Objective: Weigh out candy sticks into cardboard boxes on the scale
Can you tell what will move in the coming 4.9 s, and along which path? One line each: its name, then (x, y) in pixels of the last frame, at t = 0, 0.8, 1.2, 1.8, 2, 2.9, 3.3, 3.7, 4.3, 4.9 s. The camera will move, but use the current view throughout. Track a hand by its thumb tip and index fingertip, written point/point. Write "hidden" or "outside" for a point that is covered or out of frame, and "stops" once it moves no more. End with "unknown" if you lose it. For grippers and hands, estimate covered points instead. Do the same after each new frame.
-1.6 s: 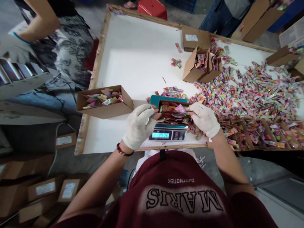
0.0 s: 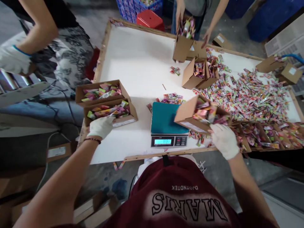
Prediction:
open cardboard box of candy sticks: (109, 113) (107, 86) stops
open cardboard box of candy sticks: (202, 115) (175, 120) (176, 120) (180, 120) (174, 120) (127, 120) (107, 120) (103, 101) stops
open cardboard box of candy sticks: (240, 137) (240, 137) (240, 137) (240, 137) (240, 137) (217, 135) (187, 111) (175, 115) stops
open cardboard box of candy sticks: (254, 136) (254, 136) (254, 136) (254, 136) (254, 136) (254, 136) (254, 136) (254, 136) (254, 136) (227, 132)
left hand: (115, 121)/(114, 123) (154, 131)/(163, 123) (158, 125)/(161, 126) (190, 103)/(194, 94) (161, 112)/(160, 111) unknown
right hand: (210, 130)/(207, 128) (192, 120)/(186, 112) (194, 118)/(189, 118) (210, 111)/(207, 103) (186, 123)/(183, 119) (215, 139)/(212, 138) (193, 127)/(191, 126) (188, 122)/(186, 119) (184, 118)/(181, 115) (210, 120)/(213, 115)

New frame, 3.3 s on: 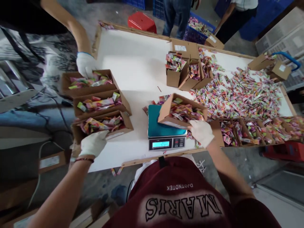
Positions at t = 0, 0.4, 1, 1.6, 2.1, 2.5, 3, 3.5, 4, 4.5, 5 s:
open cardboard box of candy sticks: (102, 126) (97, 108) stops
open cardboard box of candy sticks: (183, 113) (171, 118) (170, 119) (172, 119) (133, 123) (101, 127) (99, 128) stops
open cardboard box of candy sticks: (223, 134) (223, 134) (223, 134) (222, 132) (221, 130) (180, 114) (169, 121) stops
left hand: (112, 135)/(112, 139) (123, 123)/(123, 121) (153, 121)/(152, 120) (167, 132)/(169, 132) unknown
right hand: (190, 129)/(188, 128) (184, 124)/(183, 120) (181, 120)/(177, 117) (207, 120)/(209, 115) (224, 133)/(224, 130) (192, 127)/(187, 126) (189, 119)/(187, 113) (171, 120)/(172, 118) (202, 111)/(207, 101) (194, 110)/(191, 111) (201, 112)/(199, 106)

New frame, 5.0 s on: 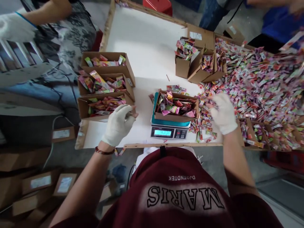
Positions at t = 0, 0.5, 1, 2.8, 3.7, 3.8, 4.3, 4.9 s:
open cardboard box of candy sticks: (105, 106) (105, 106) (105, 106) (107, 96) (103, 76) stops
open cardboard box of candy sticks: (176, 106) (176, 106) (178, 107) (176, 106) (173, 108) (173, 110) (91, 112) (103, 85)
open cardboard box of candy sticks: (184, 56) (184, 56) (184, 56) (184, 56) (184, 56) (184, 56) (183, 49) (186, 71)
wrapped candy stick: hidden (207, 103) (196, 115) hidden hidden hidden hidden hidden
left hand: (136, 115)/(136, 114) (139, 115)/(139, 115) (165, 117)/(163, 109) (105, 92)/(111, 102) (181, 122)/(181, 118) (177, 121)/(179, 120) (103, 119)/(112, 121) (119, 96)/(119, 98)
right hand: (209, 105)/(207, 99) (216, 100)/(215, 99) (199, 114)/(200, 117) (225, 114)/(225, 110) (180, 110)/(177, 108) (184, 105)/(182, 101) (173, 53)/(173, 52) (191, 84)/(191, 85)

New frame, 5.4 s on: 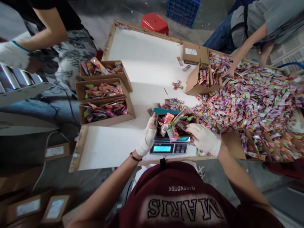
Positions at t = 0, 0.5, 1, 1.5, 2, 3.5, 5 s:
open cardboard box of candy sticks: (174, 126) (175, 129) (175, 128) (178, 128) (178, 128) (105, 127) (107, 116)
open cardboard box of candy sticks: (199, 79) (199, 79) (199, 79) (199, 79) (199, 79) (195, 77) (171, 128)
handful of wrapped candy sticks: (168, 122) (170, 121) (186, 118) (241, 115) hidden hidden hidden
left hand: (153, 124)/(157, 113) (150, 128)/(158, 115) (155, 129)/(159, 116) (143, 124)/(150, 115) (174, 99)/(170, 110) (103, 136)/(114, 137) (150, 129)/(150, 118)
right hand: (195, 135)/(186, 132) (166, 129)/(175, 115) (185, 124)/(188, 129) (237, 120)/(235, 122) (215, 127)/(212, 123) (189, 81)/(191, 82) (177, 134)/(176, 127)

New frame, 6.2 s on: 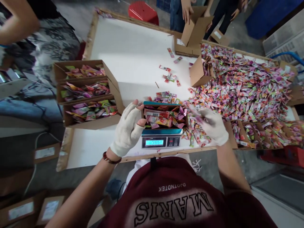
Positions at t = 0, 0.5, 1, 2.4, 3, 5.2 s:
open cardboard box of candy sticks: (163, 117) (163, 117) (163, 117) (91, 126) (90, 116) (90, 116)
open cardboard box of candy sticks: (201, 71) (201, 71) (201, 71) (192, 78) (166, 120) (163, 120)
small bunch of wrapped candy sticks: (195, 113) (198, 114) (172, 119) hidden hidden hidden
left hand: (144, 121)/(145, 106) (132, 126)/(135, 115) (136, 122)/(142, 103) (93, 131)/(96, 135) (118, 119)/(120, 115) (126, 137)/(127, 122)
right hand: (197, 120)/(194, 119) (204, 119)/(201, 120) (186, 123)/(180, 122) (194, 84)/(197, 84) (178, 131)/(176, 130) unknown

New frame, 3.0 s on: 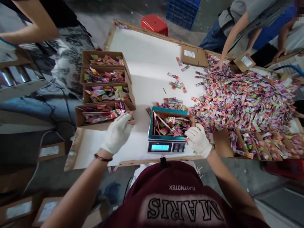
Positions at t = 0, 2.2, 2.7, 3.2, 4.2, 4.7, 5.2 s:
open cardboard box of candy sticks: (173, 125) (174, 126) (174, 126) (174, 126) (171, 128) (102, 150) (105, 141)
open cardboard box of candy sticks: (230, 143) (230, 143) (230, 143) (230, 143) (217, 120) (175, 122) (174, 125)
left hand: (132, 122)/(134, 119) (140, 140)/(141, 127) (152, 139)/(154, 125) (155, 139)/(157, 126) (169, 139)/(174, 136) (109, 166)/(119, 157) (114, 144)/(116, 143)

